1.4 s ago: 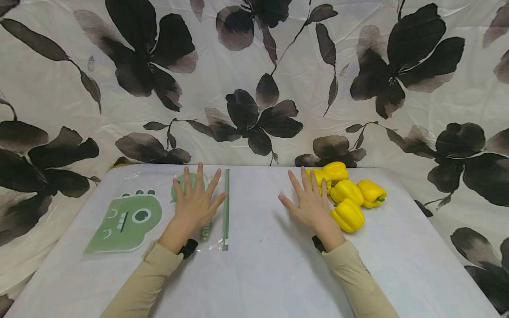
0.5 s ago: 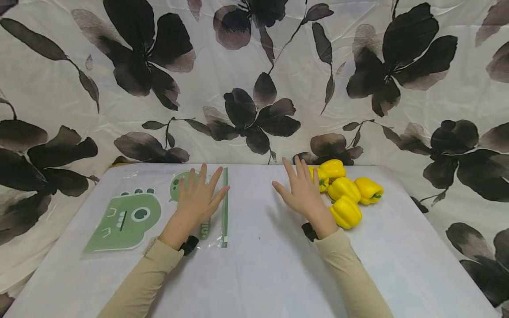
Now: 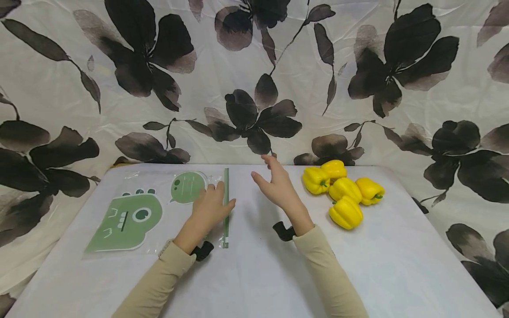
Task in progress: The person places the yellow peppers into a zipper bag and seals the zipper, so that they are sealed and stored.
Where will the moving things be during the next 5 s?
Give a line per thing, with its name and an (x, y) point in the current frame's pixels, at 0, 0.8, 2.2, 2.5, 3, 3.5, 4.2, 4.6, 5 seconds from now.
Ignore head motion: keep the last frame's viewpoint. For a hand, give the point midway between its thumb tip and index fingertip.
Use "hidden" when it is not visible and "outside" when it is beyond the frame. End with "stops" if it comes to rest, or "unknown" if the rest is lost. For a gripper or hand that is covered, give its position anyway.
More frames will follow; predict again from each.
yellow bell pepper: (316, 180) (316, 180) (316, 180) (315, 176) (309, 178) (305, 178) (299, 162) (281, 147) (255, 164)
left hand: (222, 195) (216, 209) (221, 222) stops
right hand: (251, 166) (220, 213) (270, 172) (304, 165) (300, 173) (296, 177) (295, 160) (276, 149) (253, 163)

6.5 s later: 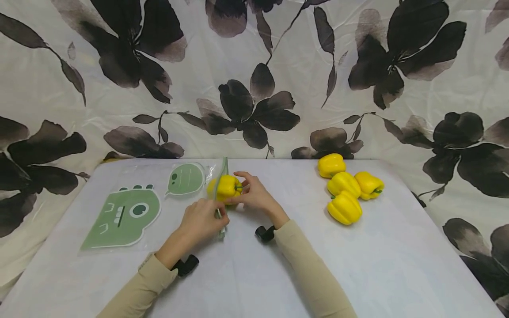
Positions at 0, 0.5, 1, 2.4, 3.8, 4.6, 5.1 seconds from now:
yellow bell pepper: (224, 188) (216, 188) (212, 182) (209, 175) stops
yellow bell pepper: (344, 208) (344, 208) (344, 208) (344, 208) (340, 210) (305, 165) (267, 153)
right hand: (224, 186) (222, 186) (218, 180) (242, 178) (324, 207) (293, 161) (259, 148)

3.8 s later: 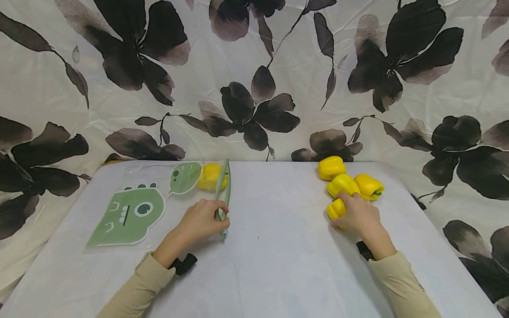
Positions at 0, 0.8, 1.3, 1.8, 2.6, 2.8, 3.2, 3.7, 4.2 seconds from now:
yellow bell pepper: (340, 211) (306, 167) (268, 155) (241, 178) (226, 194) (224, 195) (217, 194) (209, 194) (204, 194)
right hand: (325, 208) (294, 162) (260, 150) (238, 177) (224, 191) (223, 193) (222, 194) (222, 196) (221, 199)

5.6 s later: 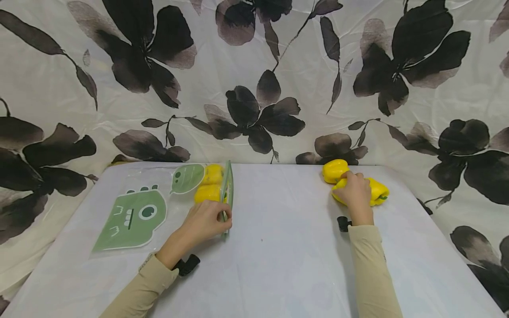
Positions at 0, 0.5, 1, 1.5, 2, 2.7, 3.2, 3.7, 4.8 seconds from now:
yellow bell pepper: (344, 191) (341, 200) (326, 197) (298, 169) (264, 162) (242, 190) (239, 193) (229, 195) (214, 195)
right hand: (331, 184) (324, 192) (309, 187) (288, 161) (263, 155) (242, 185) (239, 189) (228, 192) (228, 199)

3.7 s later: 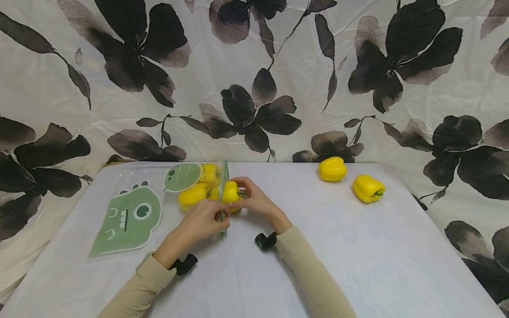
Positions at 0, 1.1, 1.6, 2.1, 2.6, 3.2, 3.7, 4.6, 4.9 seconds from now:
yellow bell pepper: (226, 194) (211, 194) (209, 194) (205, 194) stops
yellow bell pepper: (332, 169) (332, 169) (332, 169) (332, 169) (332, 169) (332, 169) (331, 169) (320, 157) (301, 152)
right hand: (224, 191) (224, 198) (229, 201) (228, 203) (227, 203) (308, 145) (321, 164) (312, 154) (292, 151)

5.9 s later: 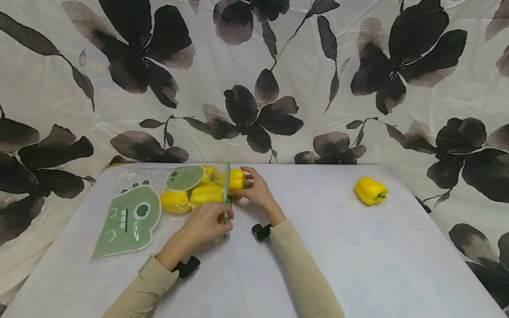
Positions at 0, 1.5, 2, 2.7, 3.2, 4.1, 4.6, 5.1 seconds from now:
yellow bell pepper: (231, 181) (215, 177) stops
yellow bell pepper: (371, 190) (371, 190) (371, 190) (371, 190) (370, 190) (362, 185) (333, 162) (278, 164)
right hand: (230, 179) (228, 191) (234, 184) (353, 152) (365, 185) (356, 181) (327, 160) (273, 163)

